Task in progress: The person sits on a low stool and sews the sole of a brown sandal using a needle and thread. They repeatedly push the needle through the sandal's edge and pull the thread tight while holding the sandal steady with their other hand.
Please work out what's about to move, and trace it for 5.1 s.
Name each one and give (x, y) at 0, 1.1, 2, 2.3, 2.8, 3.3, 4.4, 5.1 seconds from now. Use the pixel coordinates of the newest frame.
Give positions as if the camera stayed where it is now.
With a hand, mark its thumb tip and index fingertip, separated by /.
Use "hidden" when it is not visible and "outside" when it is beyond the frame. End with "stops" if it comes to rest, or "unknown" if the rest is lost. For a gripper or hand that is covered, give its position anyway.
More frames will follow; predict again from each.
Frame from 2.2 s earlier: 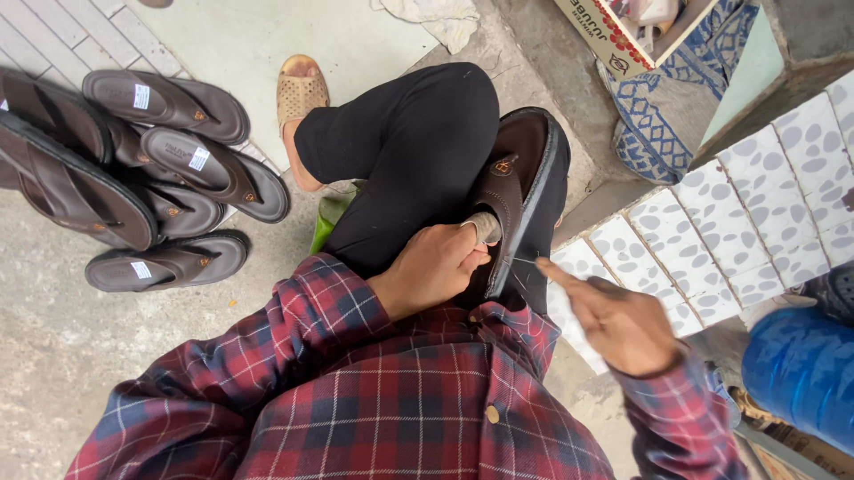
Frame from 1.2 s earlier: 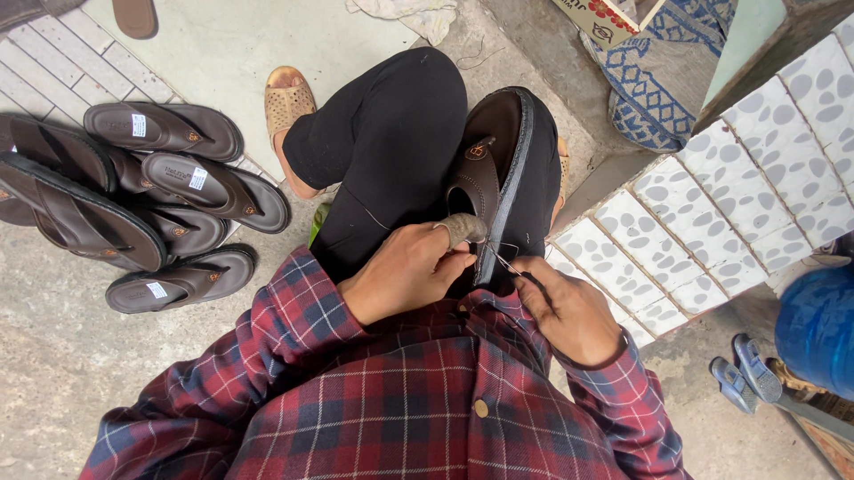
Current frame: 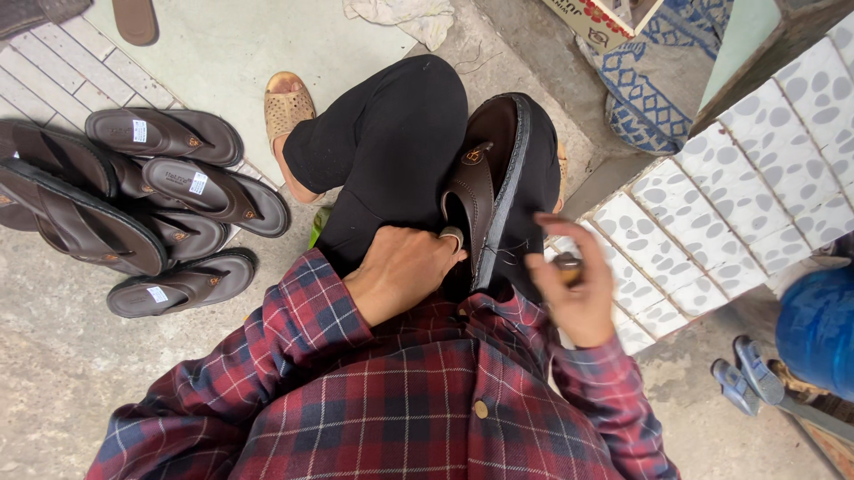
wooden-handled sewing awl: (567, 268) (530, 237) (514, 264) (510, 261) hidden hidden hidden hidden
thin sewing thread: (499, 251) (493, 201) (439, 223) (432, 224) (429, 224) (428, 227) (460, 240) (444, 230)
left hand: (456, 253)/(440, 257) (520, 68)/(510, 110) (485, 262)/(452, 272) (478, 255)/(447, 275) (480, 260)/(446, 276) (478, 270)/(451, 281) (453, 274)/(438, 280) (454, 235)/(437, 246)
right hand: (545, 254)/(557, 220) (494, 248)/(496, 250) (514, 275)/(493, 243) (518, 277)/(494, 243) (538, 286)/(505, 258) (511, 276)/(480, 248) (511, 275)/(488, 253) (504, 275)/(477, 251)

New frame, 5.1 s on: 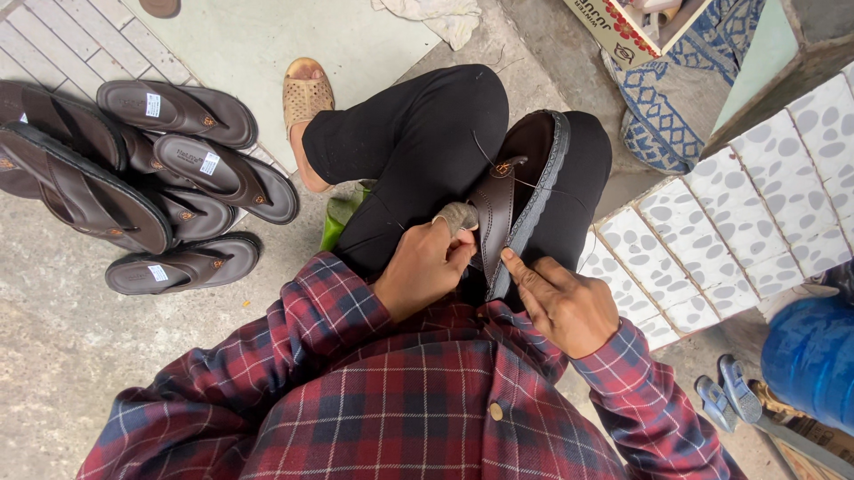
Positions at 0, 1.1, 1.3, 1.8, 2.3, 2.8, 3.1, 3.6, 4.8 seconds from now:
brown leather sandal: (519, 204) (520, 202) (521, 203) (515, 205) (525, 203) (521, 199) (520, 200) (537, 205) (523, 202)
wooden-handled sewing awl: hidden (541, 292) (539, 287) (797, 326) (551, 279) (555, 253) (551, 253) (598, 275) (560, 279)
thin sewing thread: (470, 235) (510, 258) (511, 259) (631, 264) (478, 228) (492, 201) (488, 190) (531, 260) (528, 260)
left hand: (479, 241)/(461, 250) (477, 296)/(475, 282) (477, 301)/(473, 287) (456, 282)/(426, 282) (431, 194)/(442, 226) (537, 104)/(524, 135) (523, 75)/(513, 109) (528, 249)/(520, 215) (519, 223)/(504, 217)
right hand: (526, 284)/(502, 258) (544, 306)/(535, 293) (539, 300)/(532, 285) (839, 307)/(826, 292) (524, 280)/(523, 272) (519, 273)/(515, 265) (513, 268)/(510, 263) (560, 279)/(560, 269) (524, 269)/(532, 260)

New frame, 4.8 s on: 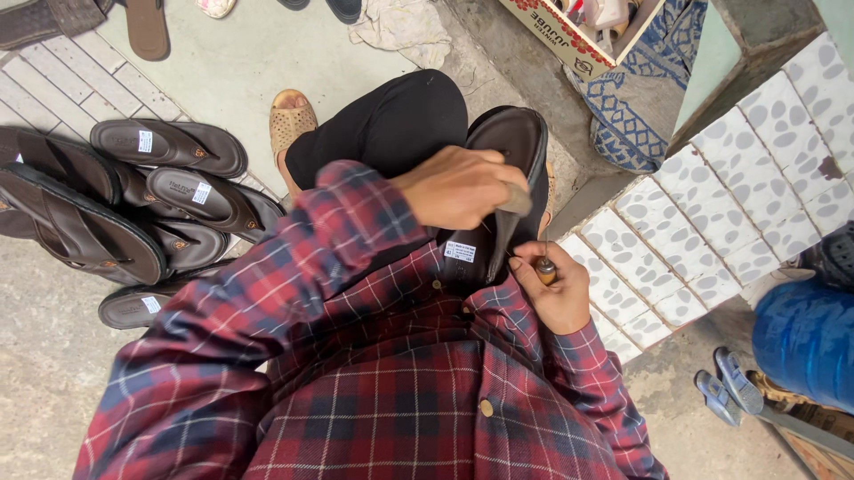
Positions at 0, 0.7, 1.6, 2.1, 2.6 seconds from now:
wooden-handled sewing awl: (544, 268) (535, 275) (540, 257) (518, 274) (521, 273)
thin sewing thread: (512, 253) (492, 253) (487, 246) (456, 231) (447, 229)
left hand: (498, 214)/(484, 209) (464, 243)/(448, 235) (460, 235)/(449, 228) (435, 226)/(412, 226) (425, 222)/(395, 226)
right hand: (510, 262)/(517, 252) (507, 274)/(502, 266) (530, 264)/(529, 258) (520, 278)/(514, 278) (521, 275)/(515, 275)

